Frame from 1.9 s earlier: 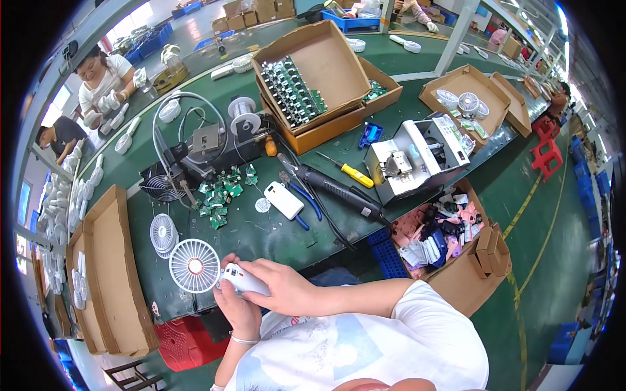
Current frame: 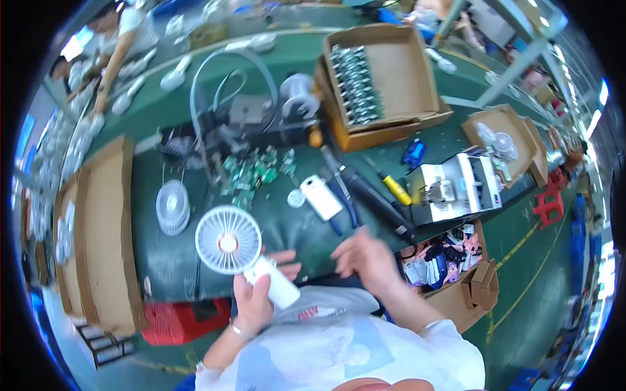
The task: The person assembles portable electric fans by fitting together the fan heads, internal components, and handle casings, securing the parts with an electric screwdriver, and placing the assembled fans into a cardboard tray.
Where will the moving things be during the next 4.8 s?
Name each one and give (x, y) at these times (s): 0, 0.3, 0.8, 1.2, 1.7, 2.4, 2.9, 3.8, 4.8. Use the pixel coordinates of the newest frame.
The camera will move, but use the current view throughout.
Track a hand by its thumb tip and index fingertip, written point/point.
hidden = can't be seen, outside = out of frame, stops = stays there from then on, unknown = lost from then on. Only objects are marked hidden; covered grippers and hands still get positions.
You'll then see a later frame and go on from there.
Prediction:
white handheld fan: (245, 256) (259, 236) (256, 245) (251, 261) (270, 256) (277, 255) (278, 258) (289, 254) (307, 251)
black electric screwdriver: (374, 200) (374, 200) (406, 197) (309, 275) (266, 334) (292, 331) (300, 348) (294, 365) (301, 344)
left hand: (271, 271)/(265, 243) (278, 256)/(277, 230) (271, 269)/(269, 241) (272, 286)/(276, 251) (296, 273)/(300, 261) (304, 279)/(307, 266) (305, 281)/(305, 269) (313, 283)/(314, 277) (321, 285)/(323, 276)
right hand: (360, 231)/(338, 256) (429, 217)/(399, 215) (489, 214)/(463, 191) (440, 242)/(343, 221) (366, 328)/(356, 299) (346, 344)/(347, 331) (348, 353)/(352, 344) (346, 362)/(350, 356) (351, 356)/(351, 353)

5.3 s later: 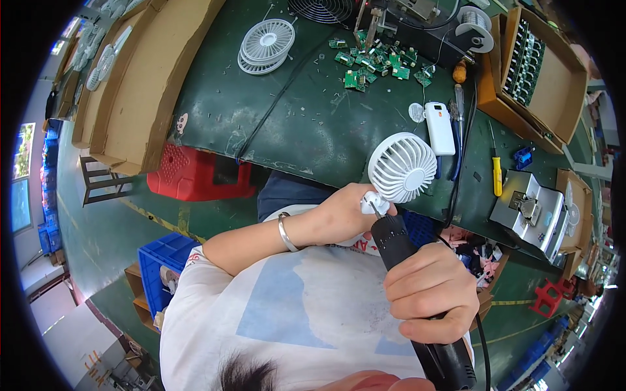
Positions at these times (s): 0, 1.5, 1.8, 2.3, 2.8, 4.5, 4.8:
white handheld fan: (394, 179) (352, 139) (355, 138) (370, 154) (360, 162) (185, 15) hidden
black electric screwdriver: (423, 298) (465, 227) (490, 238) (471, 274) (476, 298) (458, 224) (448, 225)
left hand: (382, 219)/(390, 213) (334, 162)/(371, 166) (382, 178)/(385, 159) (387, 190)/(392, 177) (377, 189)/(380, 178) (215, 12)/(225, 19) outside
right hand: (404, 327)/(414, 323) (465, 237)/(453, 178) (510, 289)/(515, 219) (483, 321)/(489, 274) (438, 309)/(470, 275) (454, 239)/(440, 192) (442, 221)/(437, 194)

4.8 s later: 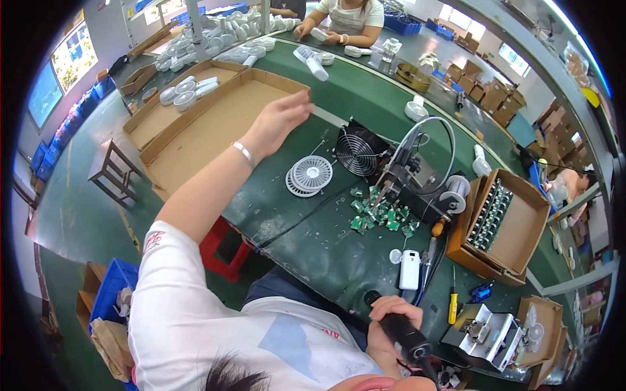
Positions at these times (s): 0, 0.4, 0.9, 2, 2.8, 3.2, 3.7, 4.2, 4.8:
white handheld fan: (311, 63) (264, 70) stops
black electric screwdriver: (399, 328) (395, 327) (390, 328) (367, 331) (380, 326) (376, 314) (394, 315) (381, 332) (396, 329)
shallow cardboard tray: (220, 132) (220, 138) (205, 110) (192, 106) (168, 64) (179, 95) stops
shallow cardboard tray: (176, 103) (176, 103) hidden (232, 110) (212, 142) stops
white handheld fan: (176, 91) (176, 91) (176, 91) (176, 91) (176, 91) (176, 91) (203, 109) (190, 109) (253, 161)
left hand: (299, 105)/(306, 97) (168, 187)/(153, 176) (156, 163)/(169, 160) (208, 155)/(208, 152) (153, 123)/(158, 114) (171, 133)/(164, 135) (205, 131)/(196, 107) (181, 110)/(161, 114) (242, 191)/(216, 162)
right hand: (394, 324)/(395, 309) (371, 310)/(386, 305) (362, 318)/(380, 302) (351, 325)/(361, 310) (361, 324)/(374, 309) (375, 322)/(371, 310) (391, 307)/(394, 297) (361, 311)/(370, 311) (386, 321)/(389, 309)

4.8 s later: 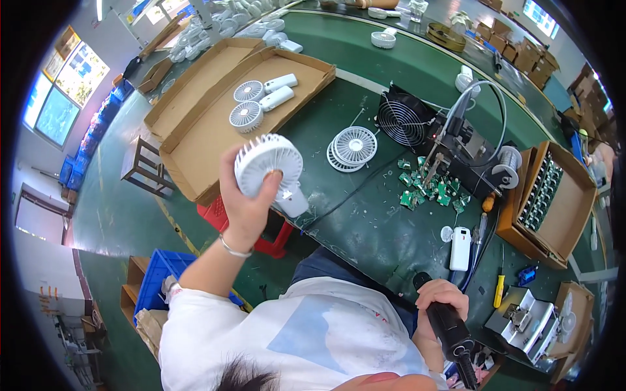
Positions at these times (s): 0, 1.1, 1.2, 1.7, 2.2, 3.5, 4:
black electric screwdriver: (443, 319) (447, 312) (461, 325) (440, 348) (434, 351) (506, 314) (485, 287)
white handheld fan: (274, 176) (379, 228) (389, 243) (402, 264) (399, 268) (377, 271) (380, 268)
left hand: (278, 175)/(246, 147) (390, 265)/(390, 235) (392, 278)/(395, 255) (387, 290)/(406, 285) (394, 292)/(402, 291) (378, 303)/(401, 284) (389, 291)/(400, 269)
right hand: (434, 310)/(438, 296) (454, 321)/(445, 277) (475, 350)/(467, 292) (458, 381)/(455, 349) (433, 377)/(442, 355) (522, 355)/(532, 296) (500, 297)/(476, 290)

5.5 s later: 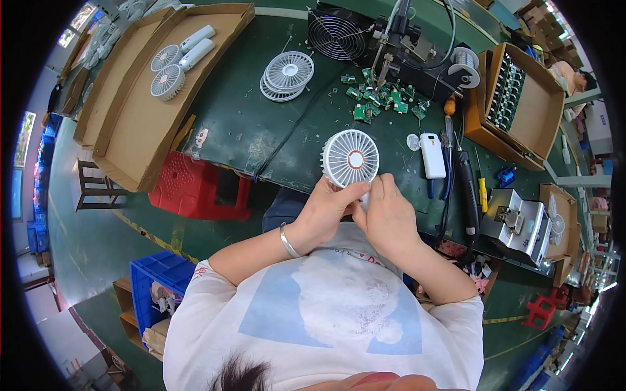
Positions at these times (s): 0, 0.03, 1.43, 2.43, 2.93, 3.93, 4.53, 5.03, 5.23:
black electric screwdriver: (468, 192) (468, 192) (468, 192) (468, 192) (468, 192) (448, 189) (447, 262) (435, 282) (434, 279)
white handheld fan: (353, 174) (353, 173) (356, 150) (342, 153) (364, 160) (355, 185) (364, 179) (370, 180) (371, 180)
white fan handle cover: hidden hidden (405, 163) (351, 190) (356, 196) hidden hidden hidden hidden
left hand: (364, 185)/(364, 173) (364, 184)/(363, 171) (341, 168)/(352, 155) (351, 169)/(348, 151) (362, 186)/(367, 158) (340, 196)/(371, 192) (378, 206)/(385, 190) (379, 215)/(387, 202) (379, 216)/(388, 201)
right hand: (358, 205)/(373, 185) (358, 204)/(373, 184) (406, 189)/(415, 167) (354, 210)/(364, 180) (482, 234)/(467, 219) (496, 196)/(420, 186) (455, 291)/(459, 259) (424, 295)/(438, 281) (423, 289)/(435, 278)

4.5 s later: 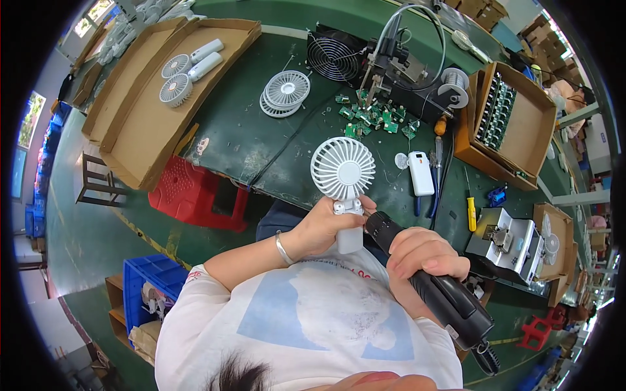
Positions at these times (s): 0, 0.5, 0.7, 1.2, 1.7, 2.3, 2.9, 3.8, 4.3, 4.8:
black electric screwdriver: (428, 277) (420, 290) (418, 287) (405, 296) (406, 298) (444, 249) (435, 241) (434, 239) (435, 230) (454, 249)
white handheld fan: (345, 191) (351, 192) (352, 193) (354, 197) (361, 203) (245, 98) outside stops
white handheld fan: (189, 80) (189, 80) (189, 80) (189, 80) (189, 80) (189, 80) (183, 85) (336, 144) (329, 167) (342, 182)
left hand: (362, 220)/(371, 206) (363, 229)/(372, 217) (363, 230)/(373, 216) (367, 229)/(371, 221) (363, 235)/(373, 229) (270, 113)/(260, 110) (195, 78)/(188, 78) (338, 170)/(339, 148) (338, 203)/(351, 177) (363, 207)/(367, 200)
right hand: (427, 299)/(432, 268) (398, 304)/(411, 290) (397, 298)/(409, 287) (376, 299)/(397, 296) (394, 309)/(403, 299) (466, 286)/(436, 222) (448, 275)/(417, 217) (445, 267)/(412, 215) (450, 258)/(412, 203) (467, 292)/(470, 245)

